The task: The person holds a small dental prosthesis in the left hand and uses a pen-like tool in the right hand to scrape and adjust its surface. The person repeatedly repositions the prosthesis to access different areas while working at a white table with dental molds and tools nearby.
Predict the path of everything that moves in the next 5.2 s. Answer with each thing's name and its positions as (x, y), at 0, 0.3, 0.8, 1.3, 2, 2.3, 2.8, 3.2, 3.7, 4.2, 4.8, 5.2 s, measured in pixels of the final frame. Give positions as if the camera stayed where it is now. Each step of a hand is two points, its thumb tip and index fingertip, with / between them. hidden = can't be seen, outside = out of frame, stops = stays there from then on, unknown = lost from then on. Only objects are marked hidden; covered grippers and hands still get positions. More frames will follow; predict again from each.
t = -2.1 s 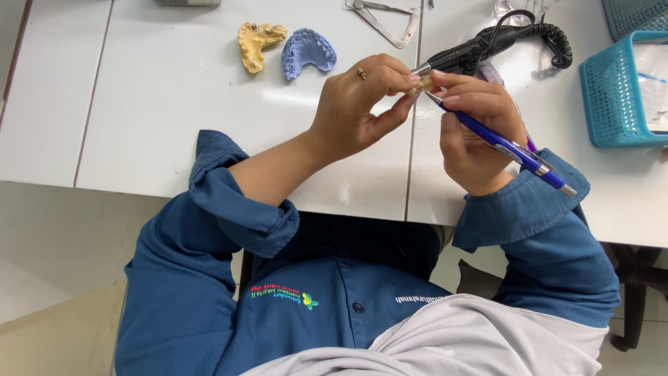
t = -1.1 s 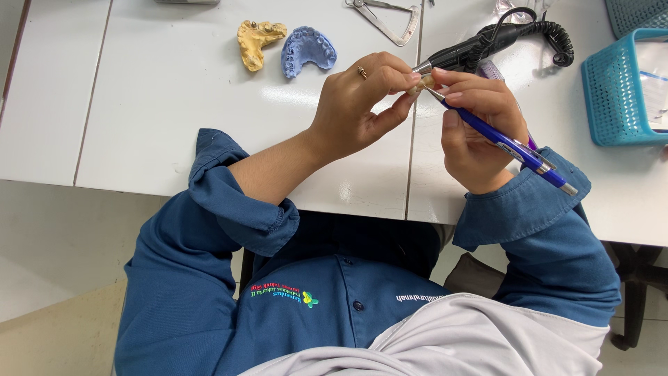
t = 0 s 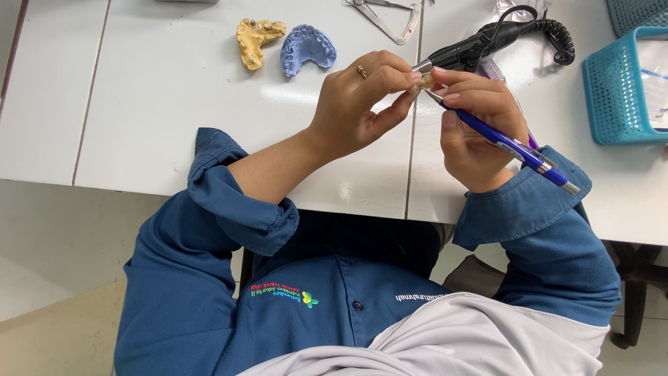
small tooth-colored dental prosthesis: (424, 81) (424, 81) (426, 83) (425, 84) (425, 89) (426, 93) (406, 100) (384, 108) (353, 90) (347, 103) (356, 101) (359, 103)
blue mechanical pencil: (503, 140) (502, 141) (501, 143) (501, 143) (499, 147) (505, 153) (443, 131) (415, 140) (385, 132) (450, 124) (459, 111) (443, 122)
left hand: (418, 92)/(411, 85) (416, 94)/(412, 84) (418, 94)/(415, 82) (416, 89)/(419, 79) (415, 94)/(419, 84) (414, 97)/(418, 84) (398, 108)/(400, 97) (375, 112)/(375, 104) (349, 97)/(343, 88) (342, 109)/(332, 100) (351, 105)/(345, 97) (353, 105)/(349, 98)
right hand: (446, 103)/(454, 98) (447, 103)/(454, 99) (449, 102)/(455, 99) (446, 103)/(453, 99) (446, 109)/(452, 104) (477, 104)/(474, 95) (403, 113)/(415, 87) (384, 111)/(393, 99) (369, 88)/(365, 81) (428, 87)/(417, 74) (408, 90)/(400, 81) (389, 101)/(392, 95)

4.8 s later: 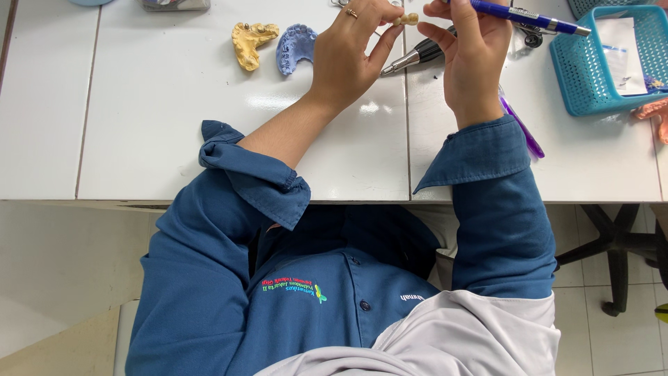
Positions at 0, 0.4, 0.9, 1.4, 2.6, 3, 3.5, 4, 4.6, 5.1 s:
blue mechanical pencil: (516, 15) (498, 31) (495, 41) (488, 45) (489, 42) (493, 41) (492, 43) (488, 46) stops
right hand: (460, 1)/outside (438, 19)/(442, 10) (430, 26)/(435, 19) (425, 30)/(431, 22) (425, 25)/(429, 15) (427, 25)/(430, 15) (426, 27)/(429, 17) (424, 29)/(427, 22) stops

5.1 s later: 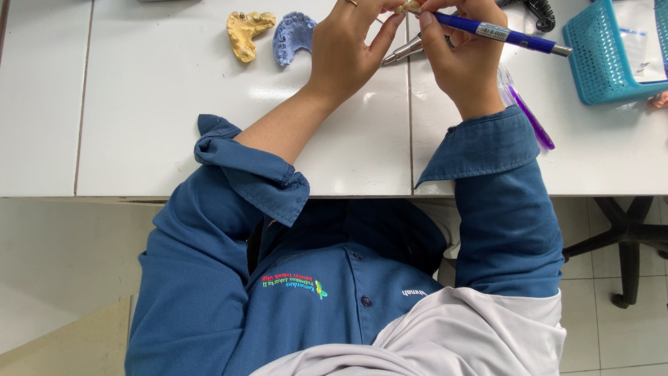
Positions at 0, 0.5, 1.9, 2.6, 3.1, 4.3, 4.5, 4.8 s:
small tooth-colored dental prosthesis: (409, 6) (409, 5) (407, 9) (405, 13) (402, 18) (407, 15) (399, 17) (394, 12)
blue mechanical pencil: (488, 30) (487, 29) (484, 33) (480, 37) (475, 42) (487, 36) (483, 34) (468, 39)
left hand: (400, 17)/outside (400, 18)/outside (398, 19)/(395, 2) (399, 23)/(395, 10) (396, 27)/(391, 16) (401, 21)/(396, 12) (394, 19)/(390, 12) (388, 14)/(385, 3)
right hand: (421, 13)/(425, 7) (420, 12)/(425, 5) (420, 14)/(424, 7) (419, 17)/(424, 12) (415, 22)/(420, 17) (429, 15)/(436, 6) (436, 1)/outside (428, 4)/outside

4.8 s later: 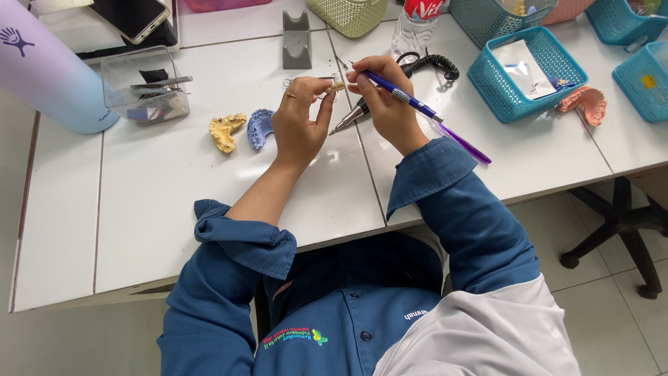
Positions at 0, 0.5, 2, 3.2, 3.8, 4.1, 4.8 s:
small tooth-colored dental prosthesis: (336, 88) (338, 98) (330, 125) (308, 116) (324, 103) (323, 101) (318, 103)
blue mechanical pencil: (397, 93) (387, 100) (364, 147) (372, 126) (389, 129) (382, 123) (378, 127)
left hand: (333, 90)/(328, 84) (335, 101)/(330, 93) (328, 130)/(323, 123) (310, 120)/(302, 118) (321, 106)/(316, 100) stops
right hand: (360, 76)/(358, 66) (356, 89)/(356, 74) (340, 122)/(341, 113) (353, 115)/(360, 99) (354, 111)/(358, 98) (344, 111)/(346, 100) (335, 111)/(336, 105)

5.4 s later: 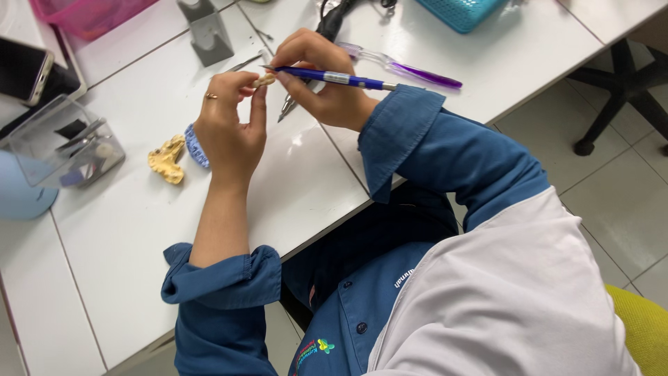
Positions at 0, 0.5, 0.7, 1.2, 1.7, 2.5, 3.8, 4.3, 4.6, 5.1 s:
blue mechanical pencil: (330, 76) (330, 88) (330, 88) (330, 89) stops
left hand: (262, 83)/(253, 79) (268, 93)/(260, 90) (268, 93)/(260, 90) (267, 93)/(260, 91) (267, 93)/(260, 91) (268, 93)/(261, 91) (265, 93)/(258, 91) (269, 91)/(261, 91) (267, 90)/(258, 92) (253, 88)/(246, 89)
right hand: (281, 76)/(279, 64) (284, 89)/(283, 75) (283, 90)/(283, 75) (285, 91)/(284, 75) (285, 90)/(284, 76) (286, 91)/(285, 78) (284, 93)/(283, 79) (288, 90)/(287, 77) (286, 89)/(286, 76) (285, 85)/(285, 72)

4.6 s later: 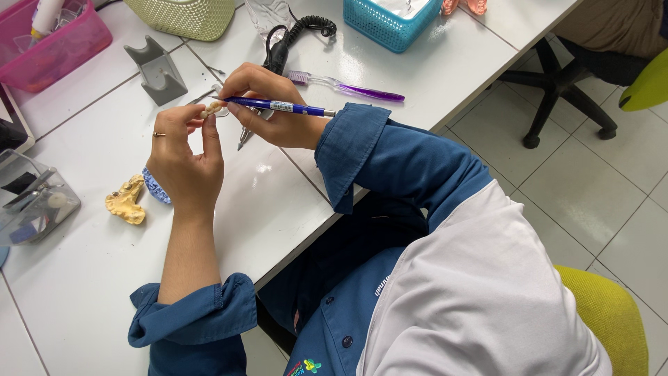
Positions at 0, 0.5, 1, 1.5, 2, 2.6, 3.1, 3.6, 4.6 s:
small tooth-colored dental prosthesis: (212, 108) (195, 107) (185, 105) (187, 96) (184, 93) (191, 96) (191, 95) (192, 97) (186, 93)
left hand: (210, 113)/(201, 115) (196, 112)/(188, 114) (186, 112)/(173, 108) (189, 103)/(172, 99) (186, 101)/(169, 95) (191, 103)/(174, 98) (191, 104)/(175, 98) (193, 104)/(177, 101) (186, 100)/(170, 100)
right hand: (228, 110)/(226, 97) (227, 106)/(224, 94) (226, 104)/(216, 91) (218, 102)/(208, 93) (219, 103)/(208, 96) (217, 107)/(211, 99) (221, 104)/(213, 98) (222, 106)/(215, 101) (214, 102)/(208, 98)

